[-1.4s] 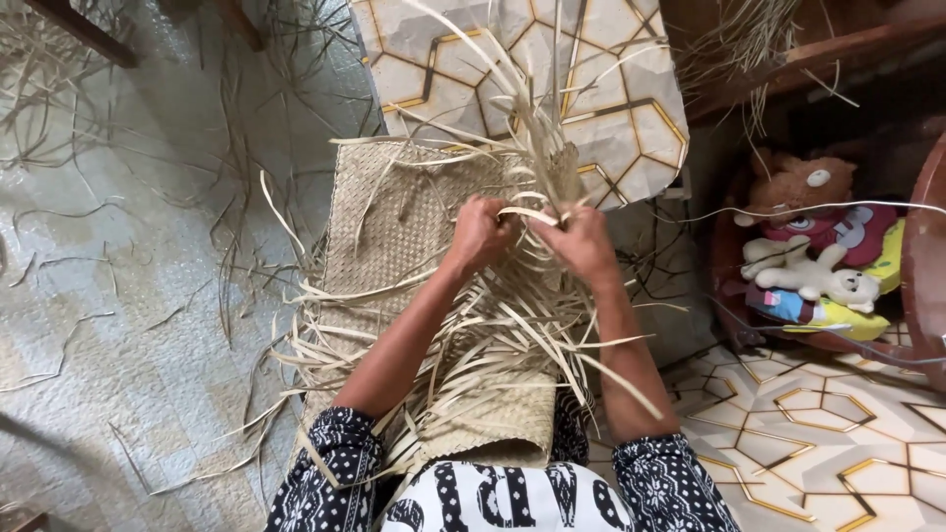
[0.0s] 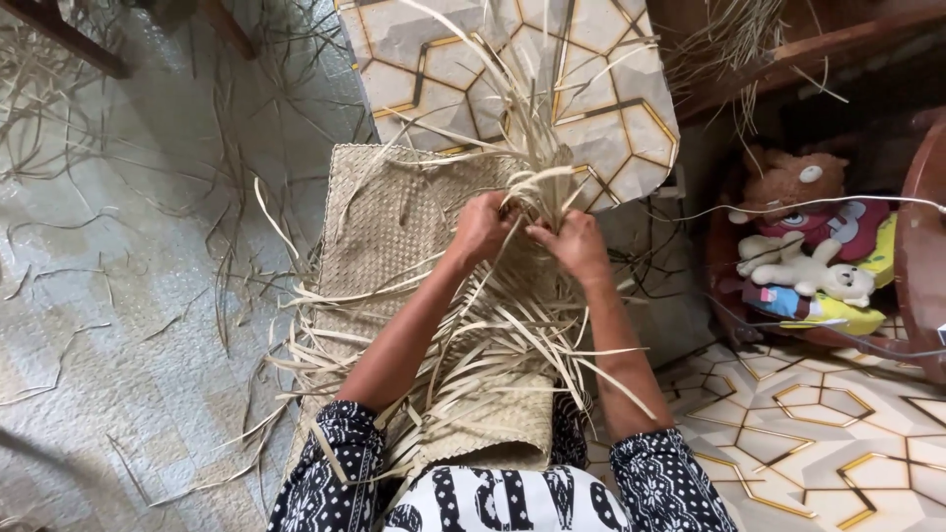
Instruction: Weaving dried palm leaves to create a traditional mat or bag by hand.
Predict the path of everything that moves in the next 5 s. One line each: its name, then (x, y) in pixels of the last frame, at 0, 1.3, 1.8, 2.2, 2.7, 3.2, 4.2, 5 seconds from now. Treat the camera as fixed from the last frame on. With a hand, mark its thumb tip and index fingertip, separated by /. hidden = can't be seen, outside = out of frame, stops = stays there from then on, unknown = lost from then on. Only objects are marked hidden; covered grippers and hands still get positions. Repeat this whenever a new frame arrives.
right hand: (523, 234)/(544, 240) (524, 237)/(535, 230) (529, 230)/(540, 236) (525, 211)/(527, 208) (529, 205)/(539, 198) (537, 224)/(547, 232) (520, 198)/(539, 192) (554, 234)/(576, 212)

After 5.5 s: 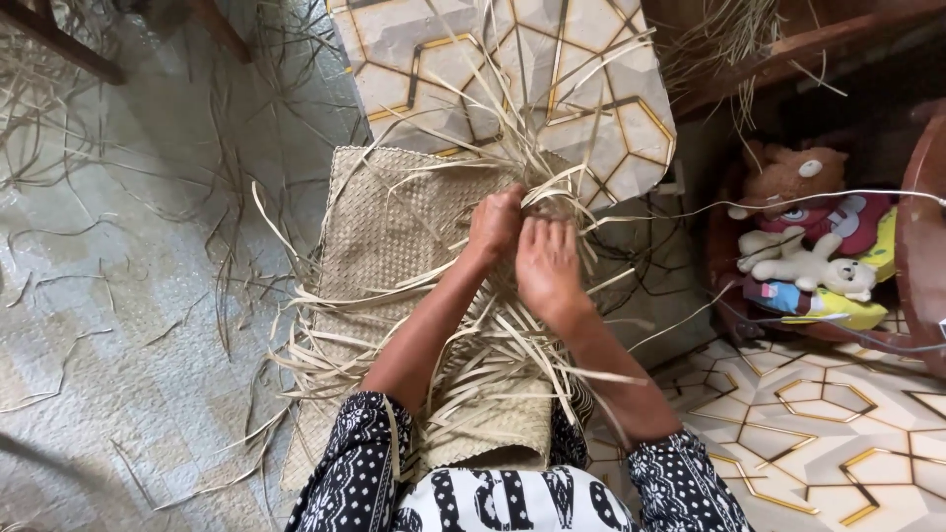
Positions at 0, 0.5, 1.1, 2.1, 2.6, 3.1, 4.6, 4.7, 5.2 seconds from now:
woven palm-leaf bag: (436, 299) (437, 298) (439, 298) (436, 296) (435, 291) (439, 287) (534, 146) (537, 142) (592, 122)
left hand: (529, 221)/(525, 209) (527, 218)/(534, 207) (525, 210)/(526, 209) (526, 208)/(527, 193) (525, 185)/(528, 177) (403, 189)/(400, 198) (423, 293)/(405, 275) (430, 295)/(398, 286) (417, 245)/(415, 227)
right hand: (521, 266)/(528, 218) (582, 320)/(591, 288) (700, 304)/(715, 260) (632, 265)/(622, 257) (523, 263)/(564, 236) (529, 277)/(534, 272) (636, 157)/(603, 156) (639, 156)/(608, 155) (650, 159)/(621, 155)

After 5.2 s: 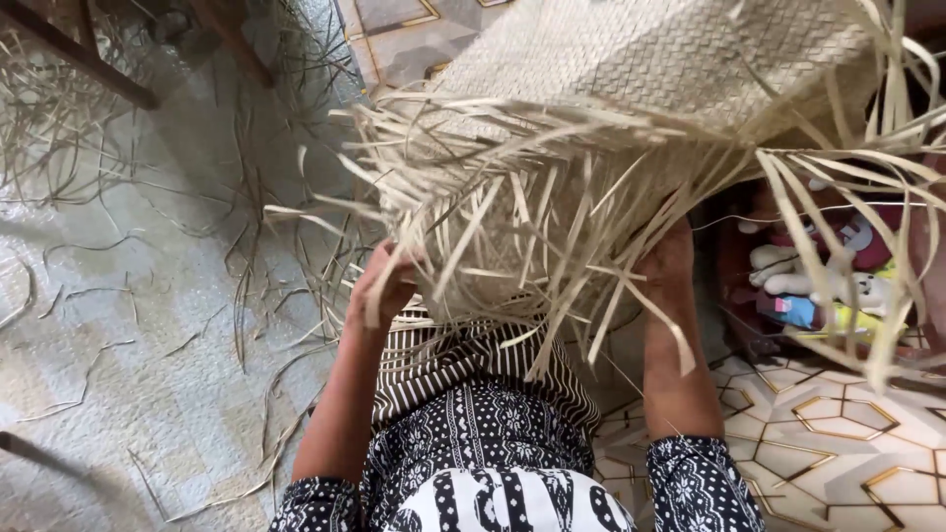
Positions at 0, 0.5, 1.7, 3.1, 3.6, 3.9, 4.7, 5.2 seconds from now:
woven palm-leaf bag: (591, 140) (537, 179) (554, 132) (475, 243) (468, 177) (451, 181) (448, 194) (437, 213)
bunch of loose palm strips: (406, 332) (406, 332) (406, 332) (406, 332) (406, 332) (406, 332) (430, 312) (469, 387)
left hand: (424, 258)/(423, 242) (436, 294)/(432, 299) (401, 38)/(398, 63) (371, 268)/(380, 252) (376, 233)/(357, 232) (350, 243)/(324, 235) (490, 368)/(477, 307) (553, 389)/(554, 378)
right hand: (648, 174)/(620, 171) (639, 205)/(622, 198) (661, 190)/(649, 171) (587, 274)/(577, 252) (573, 231)/(582, 244) (571, 240)/(583, 254) (573, 239)/(573, 241) (554, 261)/(564, 273)

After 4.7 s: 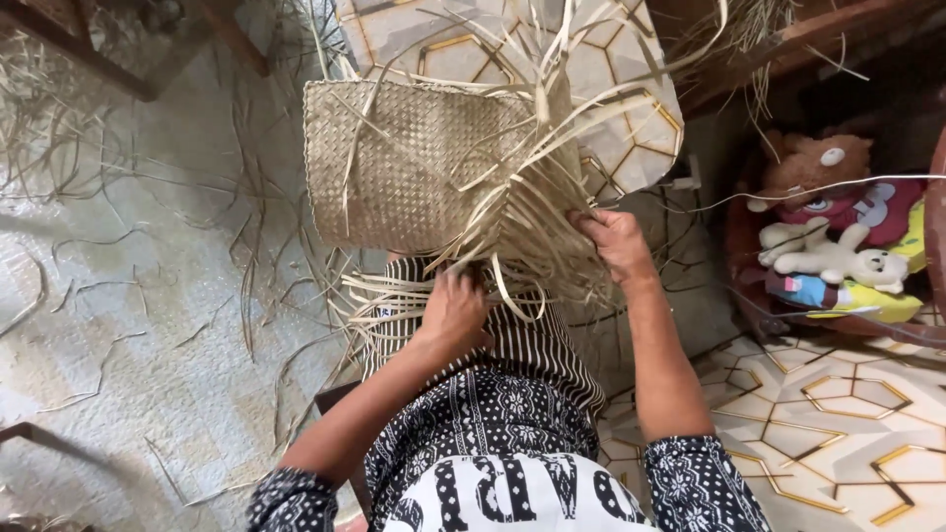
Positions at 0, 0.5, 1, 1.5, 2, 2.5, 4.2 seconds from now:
woven palm-leaf bag: (443, 174) (432, 194) (430, 226) (431, 240) (430, 238) (431, 235) (422, 232)
bunch of loose palm strips: (429, 296) (472, 369) (465, 362) stops
left hand: (492, 350)/(477, 290) (555, 370)/(557, 359) (514, 315)/(470, 275) (512, 279)/(496, 274) (508, 260)/(491, 289) (506, 262)/(496, 278) unknown
right hand: (573, 218)/(573, 220) (553, 241)/(564, 252) (538, 297)/(551, 315) (530, 315)/(543, 335) (561, 285)/(567, 262) (515, 222)/(512, 228) (507, 228)/(501, 218)

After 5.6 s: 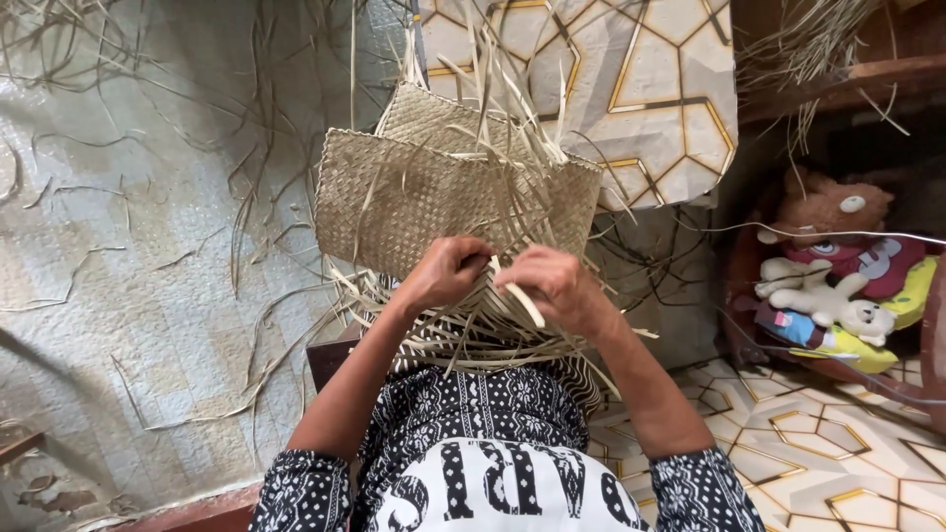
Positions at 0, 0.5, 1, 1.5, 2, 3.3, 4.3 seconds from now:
left hand: (485, 275)/(495, 271) (498, 269)/(501, 264) (500, 265)/(503, 263) (494, 265)/(500, 262) (500, 258)/(500, 256) (501, 252)/(504, 254) (513, 254)/(514, 251)
right hand: (507, 287)/(498, 287) (518, 275)/(525, 263) (515, 280)/(526, 268) (516, 269)/(509, 270) (492, 240)/(489, 234) (525, 268)/(522, 265) (520, 271)/(535, 274)

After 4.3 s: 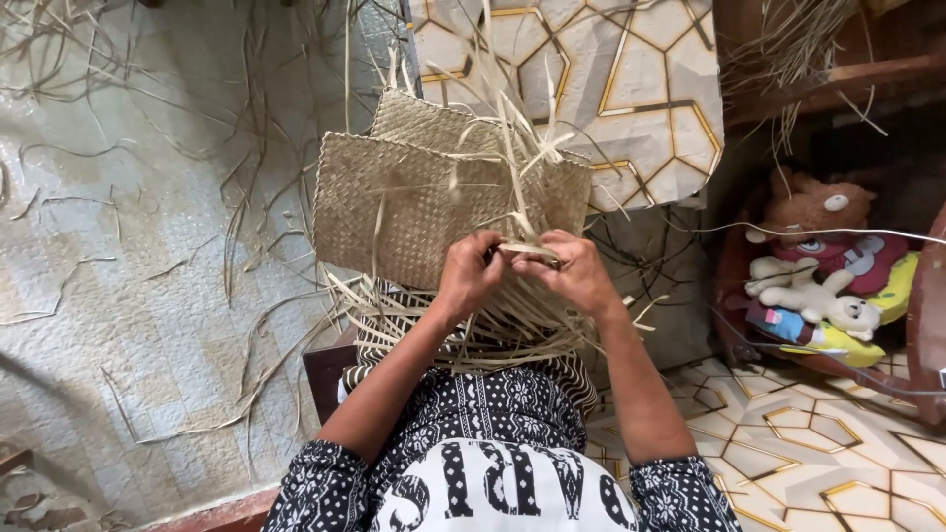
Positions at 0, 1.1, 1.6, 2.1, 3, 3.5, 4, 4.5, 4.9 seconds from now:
left hand: (507, 253)/(508, 250) (514, 247)/(506, 257) (514, 251)/(506, 249) (515, 256)/(515, 261) (521, 253)/(518, 253) (524, 240)/(523, 253) (546, 238)/(538, 254) stops
right hand: (514, 269)/(530, 272) (523, 264)/(530, 258) (508, 246)/(519, 245) (519, 260)/(538, 265) (513, 239)/(527, 247) (519, 239)/(536, 240) (543, 252)/(556, 238) (541, 260)/(556, 257) (520, 235)/(536, 239)

